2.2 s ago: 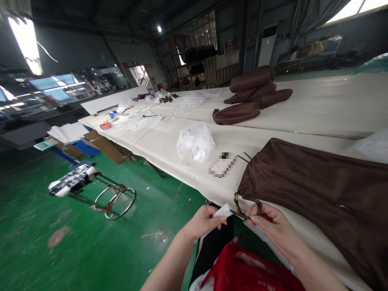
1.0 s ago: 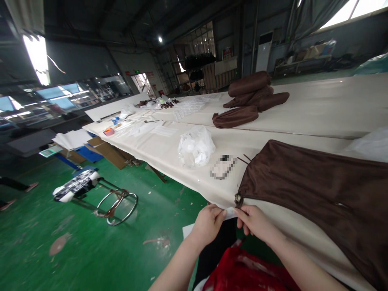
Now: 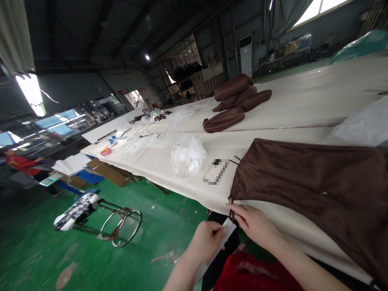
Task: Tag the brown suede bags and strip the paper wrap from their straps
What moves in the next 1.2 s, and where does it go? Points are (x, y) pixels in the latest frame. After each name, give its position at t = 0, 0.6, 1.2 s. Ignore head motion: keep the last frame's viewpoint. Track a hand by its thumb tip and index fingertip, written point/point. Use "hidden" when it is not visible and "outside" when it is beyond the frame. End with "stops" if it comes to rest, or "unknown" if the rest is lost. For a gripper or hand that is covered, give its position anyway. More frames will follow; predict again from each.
white paper strip: (227, 230) (224, 221) (226, 223)
left hand: (228, 226)/(225, 244) (223, 219)/(222, 234) (223, 221)/(220, 236)
right hand: (239, 215)/(227, 205) (234, 216)/(225, 214) (236, 220)/(225, 212)

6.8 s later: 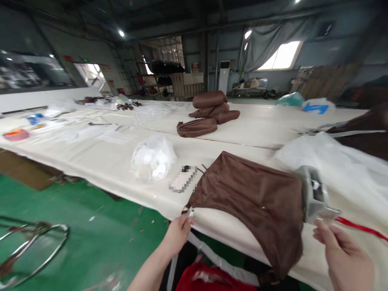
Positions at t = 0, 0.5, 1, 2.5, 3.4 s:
brown suede bag: (255, 198) (254, 198) (253, 198) (254, 201) (243, 196)
white paper strip: (191, 214) (190, 217) (190, 217) (188, 229) (188, 230)
piece of clear tape: (319, 221) (194, 216) hidden hidden hidden
left hand: (189, 218)/(192, 226) (188, 222)/(191, 229) (189, 216)/(189, 226) (184, 233)/(187, 238) (186, 215)/(188, 222)
right hand: (323, 227)/(322, 229) (191, 218)/(195, 226) (192, 222)/(191, 228) (189, 233)/(191, 240) (194, 232)/(199, 246)

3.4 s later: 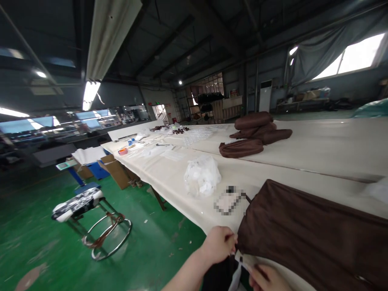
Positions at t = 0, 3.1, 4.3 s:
brown suede bag: (315, 238) (292, 221) (297, 224)
left hand: (236, 239)/(238, 248) (285, 238)/(279, 211) (283, 234)/(280, 210)
right hand: (246, 263)/(252, 286) outside outside

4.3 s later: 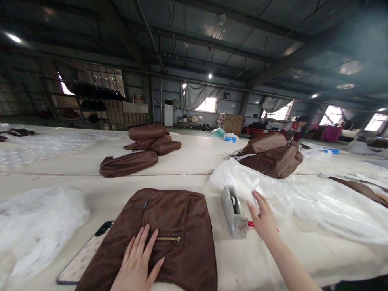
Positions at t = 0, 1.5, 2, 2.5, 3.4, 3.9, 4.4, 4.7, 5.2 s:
brown suede bag: (161, 238) (161, 238) (161, 238) (161, 238) (158, 251) (148, 253) (137, 256) (141, 260) (148, 255)
white paper strip: hidden (127, 287) (120, 269) (118, 271) outside outside outside outside outside
left hand: (160, 257)/(157, 231) (135, 287)/outside (130, 272)/(135, 281) (117, 272)/(118, 280) outside unknown
right hand: (250, 203)/(252, 192) outside unknown

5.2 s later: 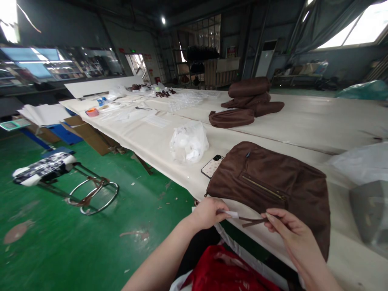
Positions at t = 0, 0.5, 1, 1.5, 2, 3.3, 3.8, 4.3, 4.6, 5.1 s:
brown suede bag: (273, 188) (274, 188) (275, 188) (275, 190) (282, 190) (296, 193) (294, 192) (292, 190) (290, 189) (283, 186)
white paper strip: (232, 215) (236, 223) (237, 226) (246, 220) (254, 207) (266, 208) (273, 200) (276, 198) (274, 198) (272, 195)
left hand: (230, 217)/(229, 217) (235, 225)/(233, 223) (240, 232)/(236, 230) (245, 222)/(237, 227) (253, 204)/(249, 217) (270, 203)/(259, 212) (276, 198)/(268, 205) (278, 196)/(272, 203) (278, 198)/(272, 203) (272, 195)/(271, 200)
right hand: (268, 216)/(268, 212) (268, 215)/(267, 211) (267, 215)/(267, 212) (258, 221)/(255, 214) (267, 209)/(258, 195) (286, 207)/(279, 192) (288, 208)/(279, 194) (291, 208)/(282, 198) (285, 209)/(276, 199) (278, 199)/(272, 204)

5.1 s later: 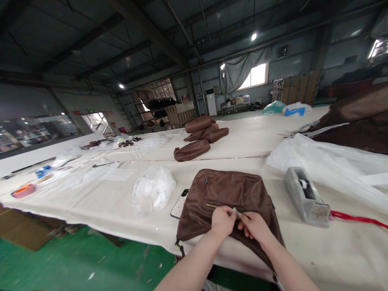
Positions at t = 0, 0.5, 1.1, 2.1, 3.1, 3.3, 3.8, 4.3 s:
white paper strip: (234, 212) (208, 242) (234, 218) (235, 215) (235, 218) (235, 217) (236, 227) (236, 222)
piece of clear tape: hidden hidden hidden (323, 210) (238, 219) hidden hidden hidden
left hand: (233, 211)/(235, 217) (233, 223)/(235, 212) (233, 220)/(236, 228) (238, 217)/(235, 226) (235, 224)/(237, 229) (234, 221)/(236, 230) (237, 222)/(238, 231) (236, 224)/(239, 233)
right hand: (237, 214)/(237, 221) (237, 212)/(240, 222) (257, 207)/(256, 212) (322, 211)/(323, 218) (234, 219)/(241, 227) (235, 221)/(241, 228) (239, 229)/(239, 232) (240, 223)/(242, 231)

